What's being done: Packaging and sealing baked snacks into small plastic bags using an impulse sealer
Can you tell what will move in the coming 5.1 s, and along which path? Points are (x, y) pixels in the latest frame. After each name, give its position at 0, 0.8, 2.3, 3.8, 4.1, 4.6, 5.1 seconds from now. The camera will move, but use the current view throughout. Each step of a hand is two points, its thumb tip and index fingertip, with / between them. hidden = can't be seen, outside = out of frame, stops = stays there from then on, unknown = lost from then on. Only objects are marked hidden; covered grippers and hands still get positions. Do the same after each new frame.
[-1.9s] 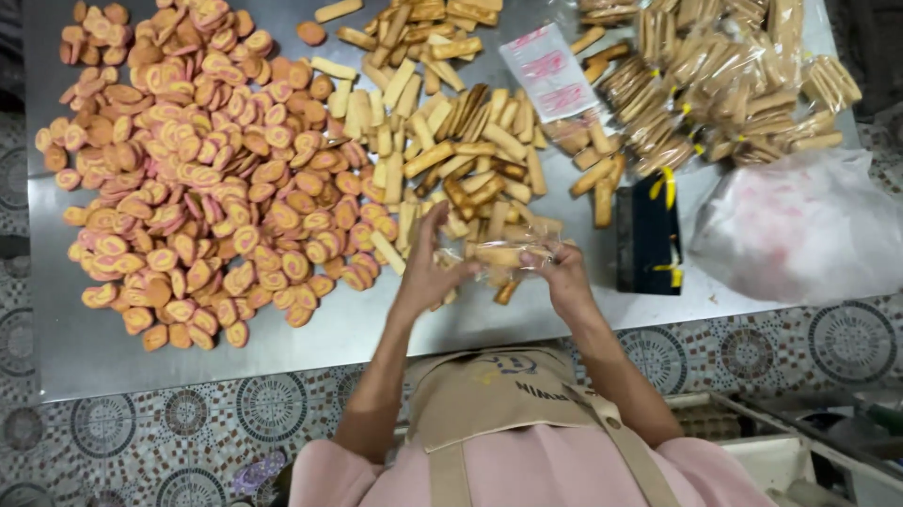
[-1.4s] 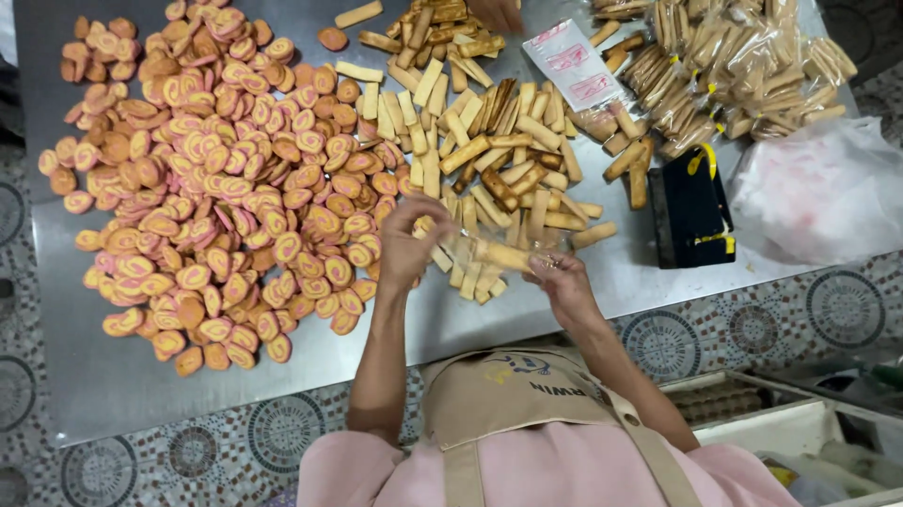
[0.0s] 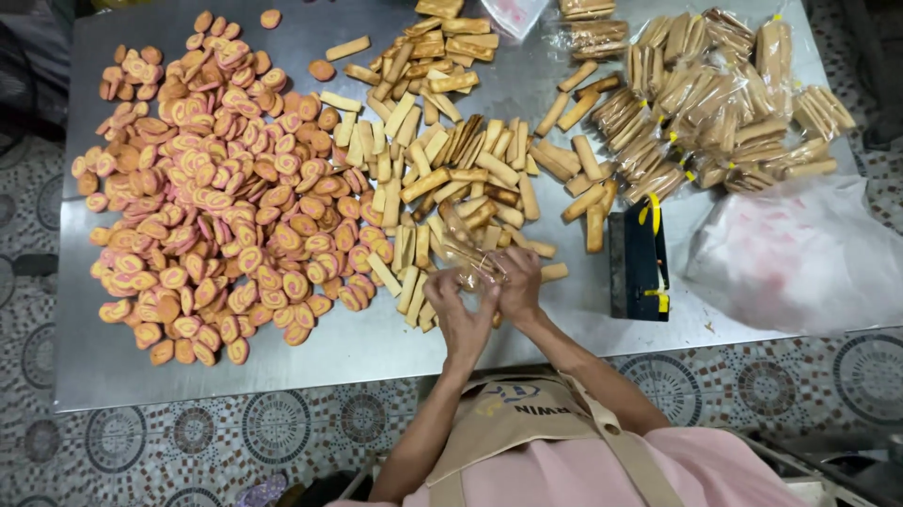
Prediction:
clear plastic bag of biscuit sticks: (466, 253) (459, 283) (516, 246) (422, 280) (427, 276) (431, 270) (436, 267)
small bunch of pale biscuit sticks: hidden hidden (501, 167) (501, 167) (509, 164) (532, 182) (533, 198)
left hand: (499, 289)/(456, 268) (459, 313)/(450, 315) (500, 251)/(492, 242) (384, 269)/(414, 252) (390, 260)/(419, 262) (393, 251)/(420, 253) (397, 251)/(426, 252)
right hand: (472, 270)/(485, 259) (468, 290)/(474, 279) (523, 245)/(532, 253) (514, 182)/(517, 169) (511, 187)/(519, 173) (540, 208)/(549, 195) (539, 223)/(552, 210)

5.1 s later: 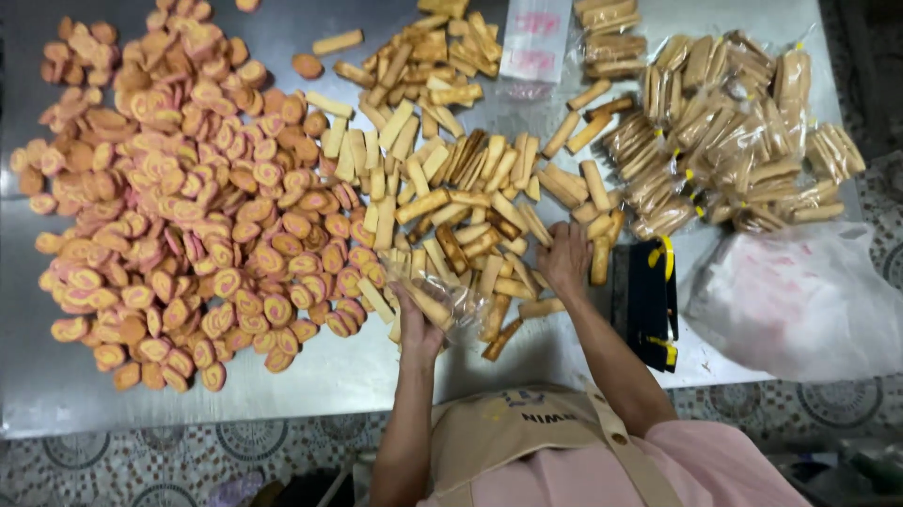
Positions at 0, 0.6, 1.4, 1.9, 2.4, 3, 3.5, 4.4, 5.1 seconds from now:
clear plastic bag of biscuit sticks: (430, 296) (389, 280) (384, 240) (377, 253) (378, 266) (390, 267) (420, 295) (512, 285) (455, 279)
small bunch of pale biscuit sticks: (535, 224) (548, 229) (414, 322) (404, 313) (407, 310) (406, 305) (420, 320) hidden hidden
left hand: (388, 278)/(420, 279) (339, 255)/(350, 249) (340, 216)/(375, 210) (334, 234)/(365, 234) (332, 245)/(362, 245) (339, 246)/(379, 237) (376, 256)/(406, 259) (469, 266)/(495, 262) (417, 265)/(444, 254)
right hand: (538, 248)/(552, 234) (555, 246)/(566, 238) (427, 335)/(439, 321) (423, 324)/(433, 314) (431, 318)/(430, 305) (435, 319)/(440, 310) (444, 328)/(457, 303) (536, 317)/(536, 297) (660, 213)/(653, 208)

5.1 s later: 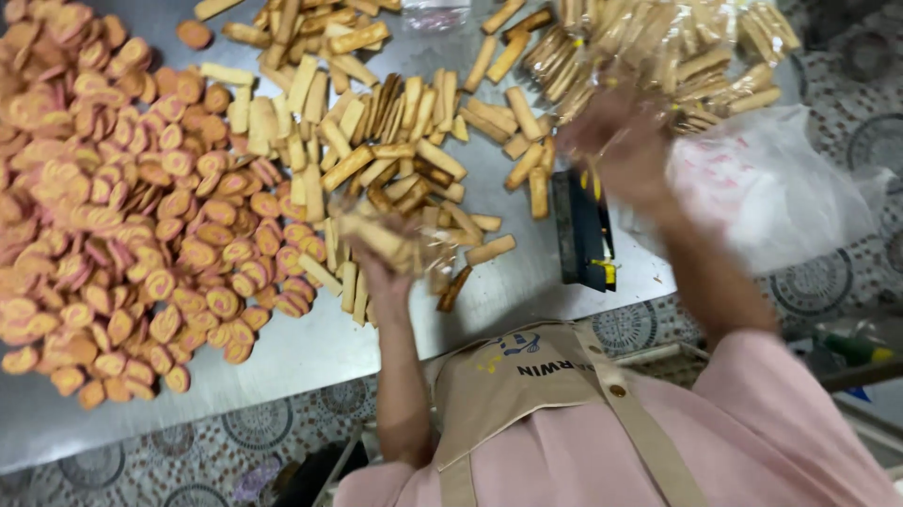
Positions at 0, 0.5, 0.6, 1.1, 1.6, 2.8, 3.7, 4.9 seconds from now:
clear plastic bag of biscuit sticks: (388, 242) (346, 286) (345, 290) (353, 318) (312, 325) (398, 248) (426, 253) (351, 281)
small bunch of golden biscuit sticks: (488, 120) (488, 120) (488, 120) (488, 120) (488, 119) (433, 291) (450, 308) hidden
left hand: (343, 235)/(372, 218) (320, 293)/(338, 266) (323, 297)/(334, 272) (323, 320)/(328, 296) (286, 324)/(299, 296) (371, 233)/(396, 227) (403, 245)/(424, 233) (319, 272)/(327, 265)
right hand: (578, 134)/(568, 130) (576, 12)/outside (550, 58)/(544, 48) (503, 139)/(509, 113) (503, 136)/(518, 124) (461, 308)/(461, 302) (476, 317)/(478, 322) (360, 340)/(366, 243)

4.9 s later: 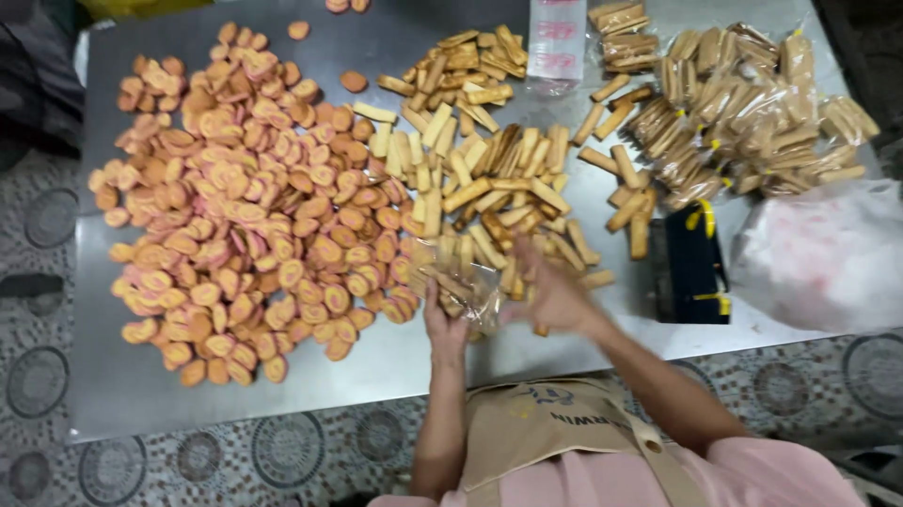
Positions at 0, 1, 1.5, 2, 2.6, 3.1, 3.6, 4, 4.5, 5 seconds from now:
clear plastic bag of biscuit sticks: (459, 289) (449, 311) (471, 339) (460, 340) (457, 350) (451, 338) (443, 342) (465, 357) (604, 383) (612, 378)
left hand: (432, 276)/(439, 271) (479, 327)/(475, 317) (484, 318)/(481, 314) (453, 299)/(469, 302) (464, 312)/(475, 318) (463, 312)/(475, 313) (447, 312)/(458, 317) (488, 322)/(500, 322) (613, 381)/(631, 358) (632, 372)/(649, 316)
right hand: (498, 322)/(512, 237) (428, 294)/(442, 292) (430, 304)/(444, 298) (442, 316)/(447, 302) (422, 336)/(426, 303) (447, 285)/(469, 286) (896, 124)/outside (493, 274)/(484, 242) (630, 358)/(623, 345) (645, 351)/(615, 327)

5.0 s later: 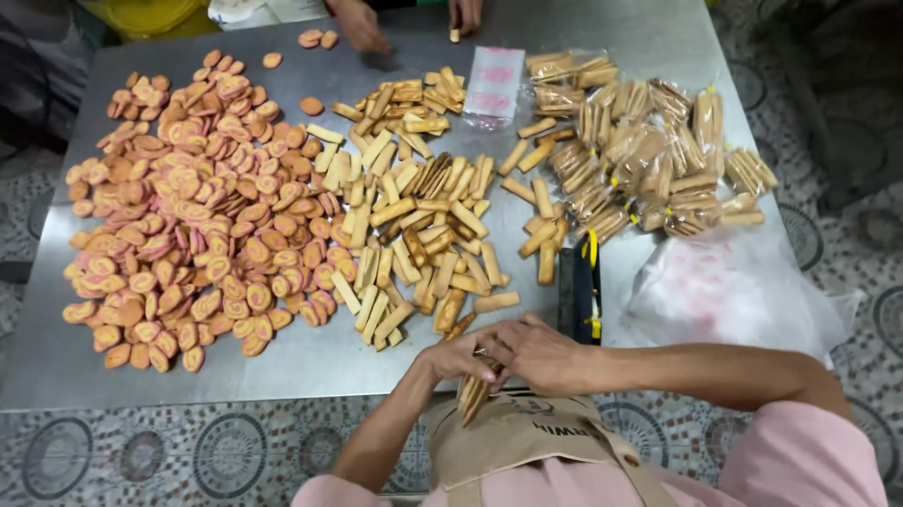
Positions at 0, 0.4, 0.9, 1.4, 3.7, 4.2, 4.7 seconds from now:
clear plastic bag of biscuit sticks: (474, 392) (451, 384) (408, 398) (525, 382) hidden hidden hidden
left hand: (494, 387)/(524, 336) (485, 395)/(506, 352) (418, 395)/(493, 341) (530, 417)/(524, 397) (477, 128)/(480, 123) (491, 128)/(491, 128) (494, 135)/(494, 135)
right hand: (505, 367)/(480, 342) (479, 364)/(496, 381) (410, 426)/(429, 412) (533, 389)/(535, 401) (545, 158)/(544, 148) (503, 153)/(502, 145) (503, 144)/(503, 141)

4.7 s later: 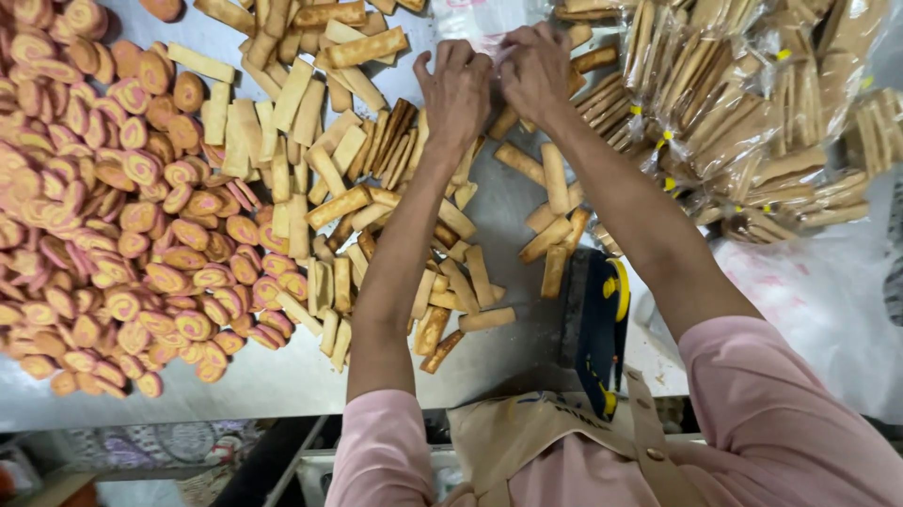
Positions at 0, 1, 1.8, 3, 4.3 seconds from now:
small clear plastic bag: (487, 45) (491, 117) (423, 354) (312, 413) (451, 417)
left hand: (486, 70)/(485, 67) (476, 140)/(478, 129) (396, 347)/(399, 346) (307, 417)/(306, 414) (429, 415)/(428, 419)
right hand: (500, 71)/(500, 61) (502, 97)/(521, 100) (428, 339)/(445, 346) unknown

